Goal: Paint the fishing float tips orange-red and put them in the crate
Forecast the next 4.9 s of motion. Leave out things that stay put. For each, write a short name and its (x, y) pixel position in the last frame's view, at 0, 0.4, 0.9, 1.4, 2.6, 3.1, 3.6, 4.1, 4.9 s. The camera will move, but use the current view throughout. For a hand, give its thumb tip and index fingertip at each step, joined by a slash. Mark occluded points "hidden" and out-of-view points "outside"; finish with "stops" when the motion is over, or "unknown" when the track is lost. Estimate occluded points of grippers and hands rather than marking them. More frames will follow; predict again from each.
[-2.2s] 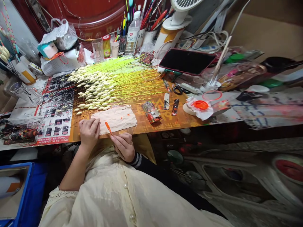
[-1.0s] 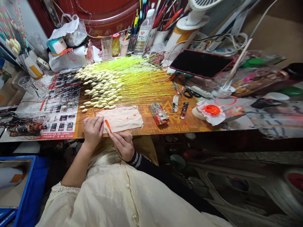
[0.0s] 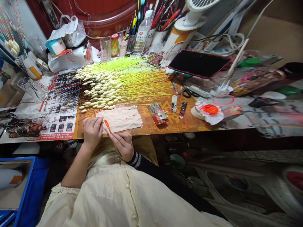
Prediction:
thin paintbrush with orange-red tip: (112, 134) (113, 134) (115, 136) (116, 137) hidden hidden (131, 132) (153, 129) (147, 129)
cream-bodied fishing float with yellow tip: (89, 126) (89, 126) (89, 126) (81, 127) outside hidden hidden hidden hidden
cream-bodied fishing float with yellow tip: hidden hidden hidden hidden hidden hidden (80, 112) (85, 107) (90, 121)
left hand: (102, 123)/(104, 118) (102, 123)/(103, 118) (101, 123)/(102, 118) (98, 122)/(98, 115) outside unknown
right hand: (114, 141)/(110, 134) (116, 142)/(113, 135) (118, 144)/(114, 138) (120, 146)/(117, 140) unknown

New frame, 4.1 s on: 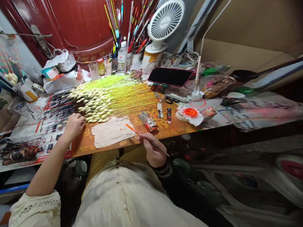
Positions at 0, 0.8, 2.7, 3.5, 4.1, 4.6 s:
thin paintbrush with orange-red tip: (146, 139) (140, 140) (143, 139) (145, 125) (159, 124) (252, 114)
cream-bodied fishing float with yellow tip: (82, 124) (87, 137) (96, 144) (97, 133) (99, 132) (101, 131)
left hand: (85, 121)/(85, 122) (123, 135)/(124, 134) (70, 151)/(75, 145) (115, 133)/(119, 125) (124, 128)/(125, 123) (124, 126)/(125, 122)
right hand: (144, 140)/(139, 136) (137, 143)/(135, 136) (142, 141)/(137, 128) (142, 132)/(143, 120) (157, 131)/(155, 119) (267, 111)/(246, 112)

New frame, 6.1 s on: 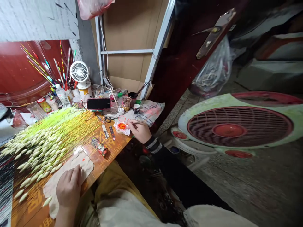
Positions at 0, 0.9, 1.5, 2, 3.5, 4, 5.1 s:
thin paintbrush with orange-red tip: (133, 124) (142, 123) (140, 123) (139, 126) (116, 153) (115, 155) (119, 151)
right hand: (128, 122)/(126, 125) (137, 122)/(135, 124) (137, 121)/(134, 123) (135, 124)/(131, 125) (115, 157)/(110, 153) (116, 159)/(111, 155) (119, 155)/(114, 151)

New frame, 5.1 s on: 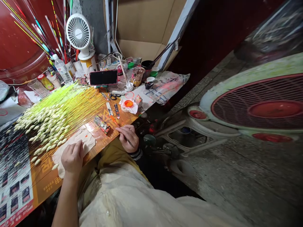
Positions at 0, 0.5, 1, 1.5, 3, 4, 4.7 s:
thin paintbrush with orange-red tip: (121, 129) (111, 140) (111, 140) (110, 140) (106, 144) stops
right hand: (121, 134)/(116, 129) (115, 146)/(110, 141) (113, 144)/(108, 139) (111, 144)/(106, 140) (109, 149)/(103, 145) stops

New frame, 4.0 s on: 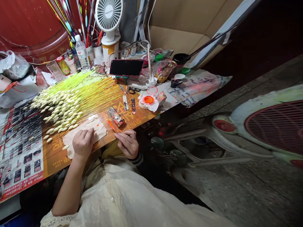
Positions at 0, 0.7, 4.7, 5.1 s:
thin paintbrush with orange-red tip: (118, 135) (118, 135) (109, 142) (104, 145)
left hand: (93, 133)/(94, 129) (94, 133)/(94, 129) (91, 135)/(92, 133) (81, 142)/(82, 138)
right hand: (119, 140)/(115, 134) (120, 140)/(115, 134) (109, 149)/(109, 141) (106, 153)/(100, 147)

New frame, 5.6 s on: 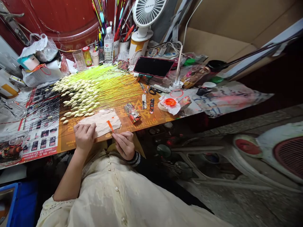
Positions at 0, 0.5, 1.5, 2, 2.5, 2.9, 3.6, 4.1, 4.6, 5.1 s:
thin paintbrush with orange-red tip: (115, 134) (113, 134) (113, 134) (114, 134) (110, 137) (109, 136) (110, 136) (105, 138) stops
cream-bodied fishing float with yellow tip: (79, 129) (79, 128) (79, 128) (80, 128) (80, 129) (80, 129) (80, 130) (76, 133) stops
left hand: (95, 128)/(96, 124) (95, 128)/(96, 124) (95, 127)/(96, 124) (95, 127)/(96, 124) (96, 128)/(96, 124) (95, 128)/(97, 124) (95, 128)/(96, 124) (89, 130)/(90, 126) stops
right hand: (114, 143)/(111, 135) (114, 142)/(110, 135) (114, 143)/(110, 135) (114, 143)/(111, 134) (112, 145)/(106, 138) (111, 143)/(107, 136) (112, 145)/(109, 137) (108, 146)/(103, 140) stops

